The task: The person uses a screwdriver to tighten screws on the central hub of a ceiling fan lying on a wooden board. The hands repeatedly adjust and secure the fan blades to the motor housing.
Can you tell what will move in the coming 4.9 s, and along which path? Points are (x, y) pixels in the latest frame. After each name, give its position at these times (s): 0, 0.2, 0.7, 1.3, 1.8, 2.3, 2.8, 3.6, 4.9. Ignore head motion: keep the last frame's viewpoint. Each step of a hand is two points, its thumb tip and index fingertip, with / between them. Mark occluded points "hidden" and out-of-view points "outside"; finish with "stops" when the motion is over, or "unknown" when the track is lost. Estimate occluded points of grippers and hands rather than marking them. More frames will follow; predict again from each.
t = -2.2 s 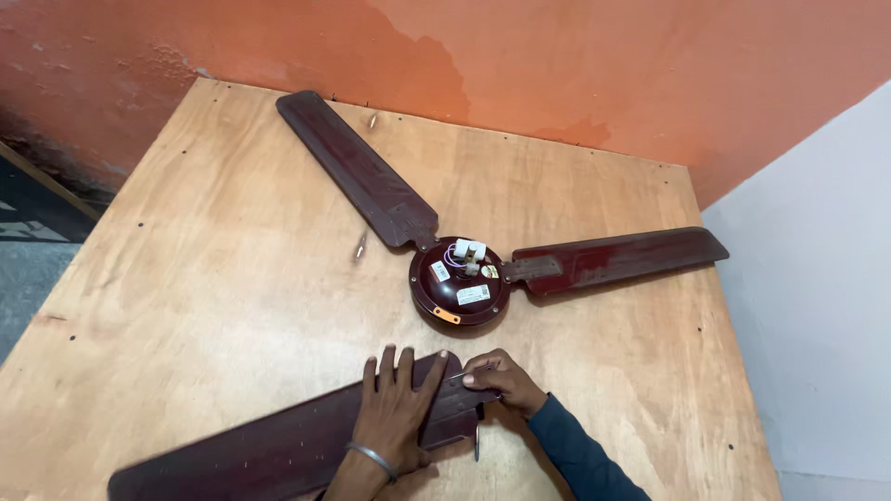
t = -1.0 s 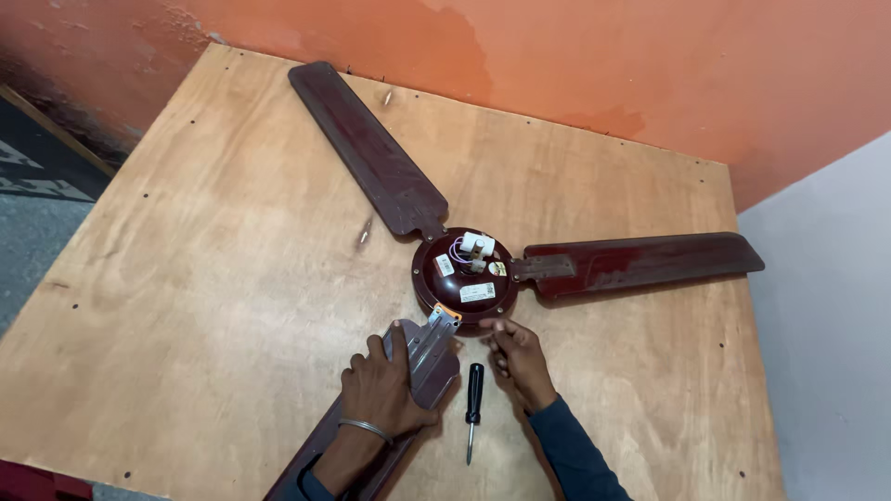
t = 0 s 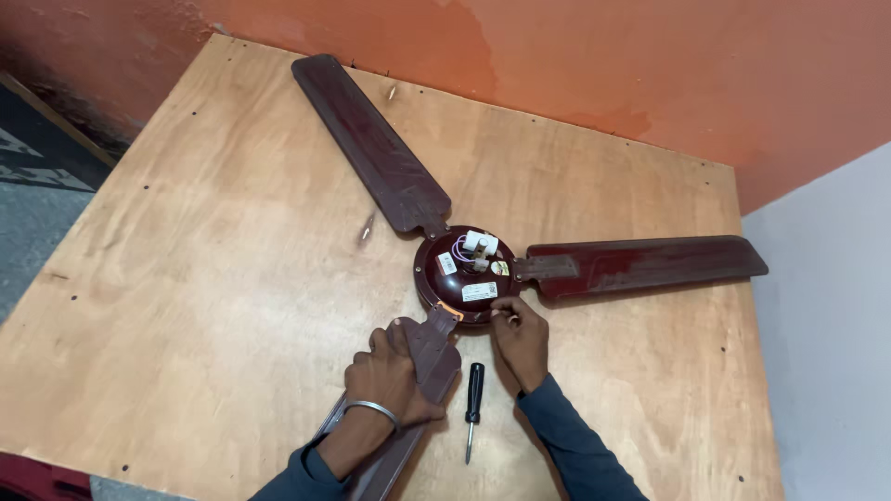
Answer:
right hand: (495, 312)/(494, 304) (476, 325)/(481, 308) (484, 318)/(481, 310) (477, 306)/(474, 298) (473, 310)/(471, 300) (472, 316)/(467, 304) (468, 323)/(460, 310) (456, 330)/(461, 318) (454, 322)/(469, 315)

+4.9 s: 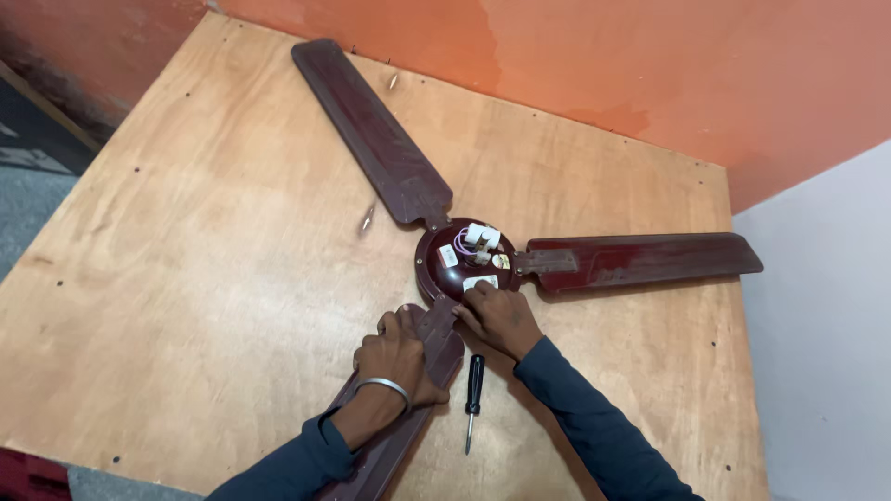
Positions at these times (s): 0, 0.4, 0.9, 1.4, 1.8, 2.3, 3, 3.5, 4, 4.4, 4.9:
right hand: (455, 310)/(470, 304) (460, 307)/(461, 298) (458, 310)/(460, 296) (474, 287)/(468, 283) (480, 283)/(468, 282) (451, 295)/(449, 284) (445, 296)/(445, 287) (444, 297)/(445, 286) (439, 299)/(449, 290) (437, 294)/(442, 287) (443, 300)/(447, 293)

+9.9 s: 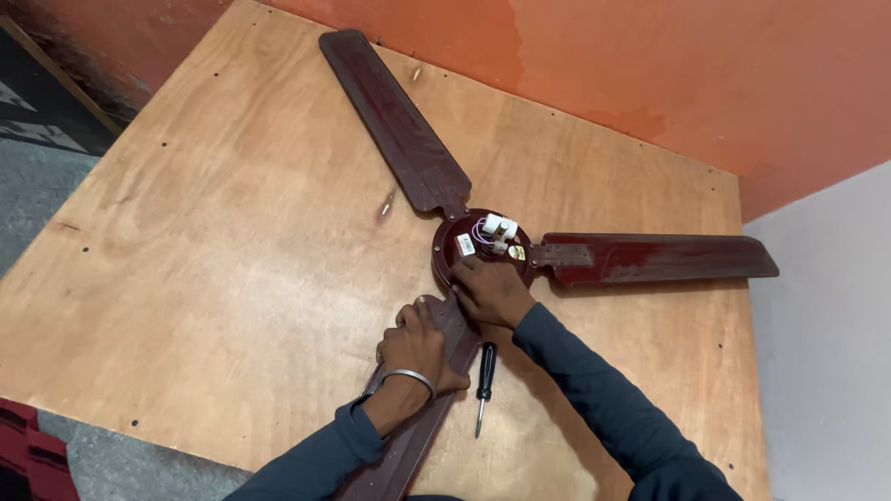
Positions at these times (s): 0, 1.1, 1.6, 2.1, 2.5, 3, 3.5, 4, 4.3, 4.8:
black-handled screwdriver: (484, 388) (484, 388) (484, 388) (486, 388) (496, 377) (518, 283) (508, 277) (503, 279) (501, 280) (495, 276)
right hand: (455, 288)/(457, 275) (450, 286)/(463, 275) (455, 288)/(462, 278) (481, 353)/(503, 338) (498, 344)/(504, 327) (534, 275)/(544, 252) (525, 266)/(535, 246) (519, 269)/(526, 250) (508, 274)/(521, 252) (497, 274)/(501, 242)

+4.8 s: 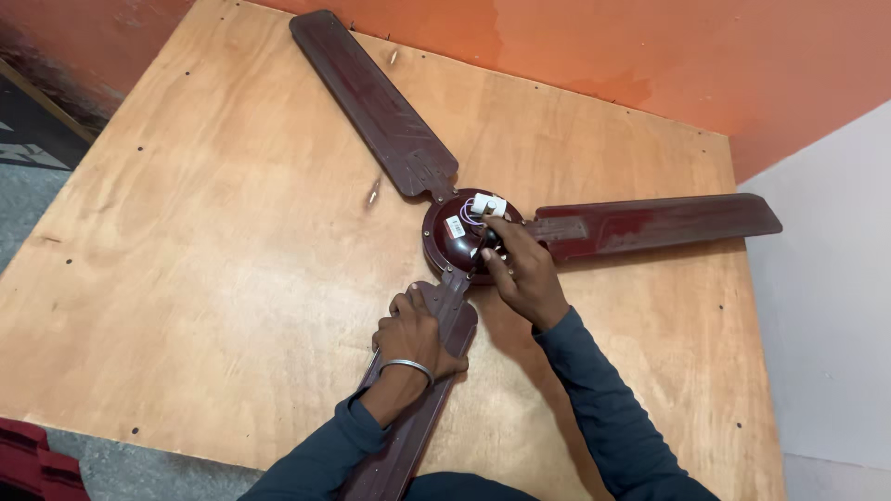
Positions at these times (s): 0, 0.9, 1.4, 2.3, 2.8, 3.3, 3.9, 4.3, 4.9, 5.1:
left hand: (463, 369)/(407, 286) (464, 373)/(406, 287) (462, 372)/(407, 288) (461, 371)/(407, 287) (461, 372)/(407, 287) (464, 370)/(408, 287) (464, 291)/(462, 265) (466, 284)/(464, 270) stops

